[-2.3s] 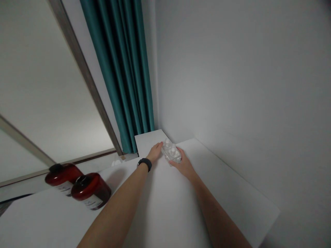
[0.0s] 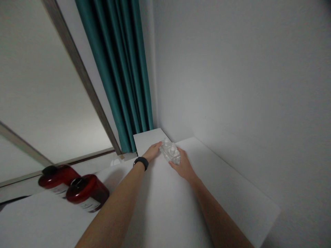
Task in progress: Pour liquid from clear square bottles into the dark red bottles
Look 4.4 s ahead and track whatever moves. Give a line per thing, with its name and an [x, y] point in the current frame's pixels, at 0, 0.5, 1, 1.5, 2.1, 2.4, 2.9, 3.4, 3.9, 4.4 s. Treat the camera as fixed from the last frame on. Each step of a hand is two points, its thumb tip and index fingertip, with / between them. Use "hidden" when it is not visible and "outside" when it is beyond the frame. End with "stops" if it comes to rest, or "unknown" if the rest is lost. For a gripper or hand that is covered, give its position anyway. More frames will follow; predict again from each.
left hand: [163, 141]/[166, 144] [160, 141]/[166, 144] [154, 148]/[160, 148] [165, 166]/[167, 160] [165, 166]/[166, 157] [165, 167]/[166, 158] [162, 170]/[163, 163] [154, 182]/[159, 177] [120, 200]/[128, 194] [53, 244]/[70, 233]
right hand: [171, 162]/[175, 148] [171, 162]/[175, 148] [171, 161]/[177, 147] [173, 162]/[175, 149] [173, 162]/[176, 148] [173, 161]/[177, 148] [183, 161]/[185, 153] [166, 180]/[163, 172] [144, 185]/[141, 177] [132, 200]/[125, 189]

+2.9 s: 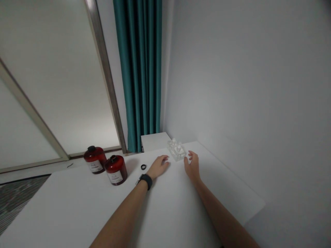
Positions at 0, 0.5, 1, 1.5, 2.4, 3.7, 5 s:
dark red bottle with white label: [116, 170] [116, 170] [116, 170] [116, 170] [116, 170] [102, 194] [109, 193]
small black bottle cap: [143, 167] [143, 167] [143, 167] [143, 167] hidden hidden [137, 178]
left hand: [168, 163]/[169, 158] [162, 170]/[166, 167] [140, 175]/[144, 174] [101, 191]/[108, 189] [91, 195]/[98, 190] [98, 198]/[91, 181] [110, 202]/[99, 181]
right hand: [186, 158]/[188, 151] [171, 170]/[170, 163] [155, 171]/[153, 165] [145, 180]/[140, 171] [129, 183]/[127, 174] [131, 182]/[127, 172] [139, 180]/[131, 173]

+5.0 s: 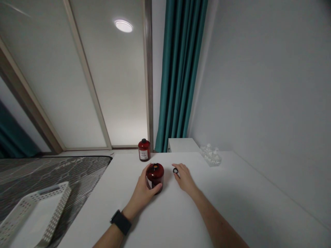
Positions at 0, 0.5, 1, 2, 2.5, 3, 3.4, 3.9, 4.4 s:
dark red bottle with white label: [155, 177] [156, 176] [160, 177] stops
small black bottle cap: [175, 171] [175, 168] [168, 170] [168, 174] stops
left hand: [159, 183]/[151, 164] [158, 183]/[152, 164] [159, 187]/[158, 165] stops
right hand: [177, 173]/[171, 166] [174, 170]/[173, 165] [170, 173]/[171, 173] [172, 175]/[170, 173] [170, 176]/[168, 173] [172, 177]/[169, 175] [170, 176]/[169, 175] [172, 177]/[168, 175] [170, 178]/[168, 169]

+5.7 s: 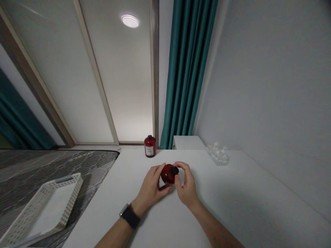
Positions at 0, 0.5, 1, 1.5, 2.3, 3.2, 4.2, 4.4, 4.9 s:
small black bottle cap: [175, 171] [175, 171] [172, 169] [173, 169] [165, 161] [154, 169] [155, 167] [160, 160] [165, 162]
left hand: [168, 184]/[166, 164] [168, 185]/[167, 164] [163, 184]/[165, 162] [164, 184]/[167, 163] [166, 180]/[160, 161] [153, 168]/[151, 174] [152, 169]/[153, 173] [154, 168]/[157, 161] [157, 172]/[160, 165]
right hand: [177, 175]/[176, 164] [178, 174]/[176, 164] [174, 173]/[170, 164] [174, 171]/[173, 159] [174, 170]/[174, 157] [170, 179]/[166, 163] [169, 182]/[167, 161] [167, 183]/[167, 161] [171, 174]/[168, 163]

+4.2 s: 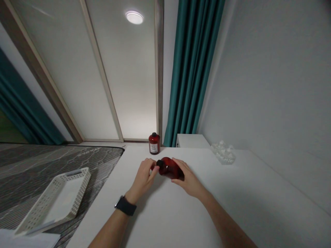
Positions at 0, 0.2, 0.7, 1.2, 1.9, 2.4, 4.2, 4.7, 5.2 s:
dark red bottle with white label: [171, 169] [171, 171] [168, 172] [168, 172] [158, 168] [151, 166] [131, 148] stops
dark red bottle with white label: [154, 144] [154, 144] [154, 144] [154, 144] [154, 144] [154, 144] [151, 146] [143, 146] [143, 145]
small black bottle cap: [160, 163] [165, 157] [169, 159] [168, 160] [158, 157] [152, 155] [130, 138] stops
left hand: [157, 165]/[157, 170] [159, 165]/[162, 158] [162, 168]/[164, 162] [164, 170]/[164, 158] [158, 166]/[157, 155] [152, 164]/[151, 153] [133, 159]/[129, 148] [131, 158]/[128, 150] [130, 157]/[129, 151]
right hand: [173, 179]/[172, 158] [171, 180]/[172, 158] [176, 171]/[172, 160] [176, 169]/[173, 162] [172, 173]/[168, 166] [170, 179]/[163, 174] [154, 156]/[156, 143] [147, 157]/[148, 143] [145, 157]/[147, 143]

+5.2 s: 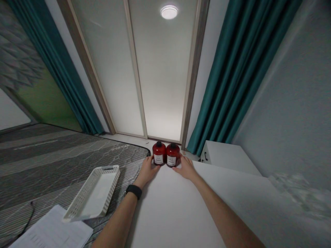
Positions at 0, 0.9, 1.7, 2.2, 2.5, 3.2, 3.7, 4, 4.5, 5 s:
left hand: [158, 166]/[157, 158] [161, 162]/[159, 154] [160, 162]/[157, 153] [160, 163]/[159, 151] [158, 164]/[159, 154] [158, 163]/[158, 152] [157, 162]/[156, 154] [157, 162]/[156, 154] [153, 161]/[151, 155] [167, 166]/[168, 165]

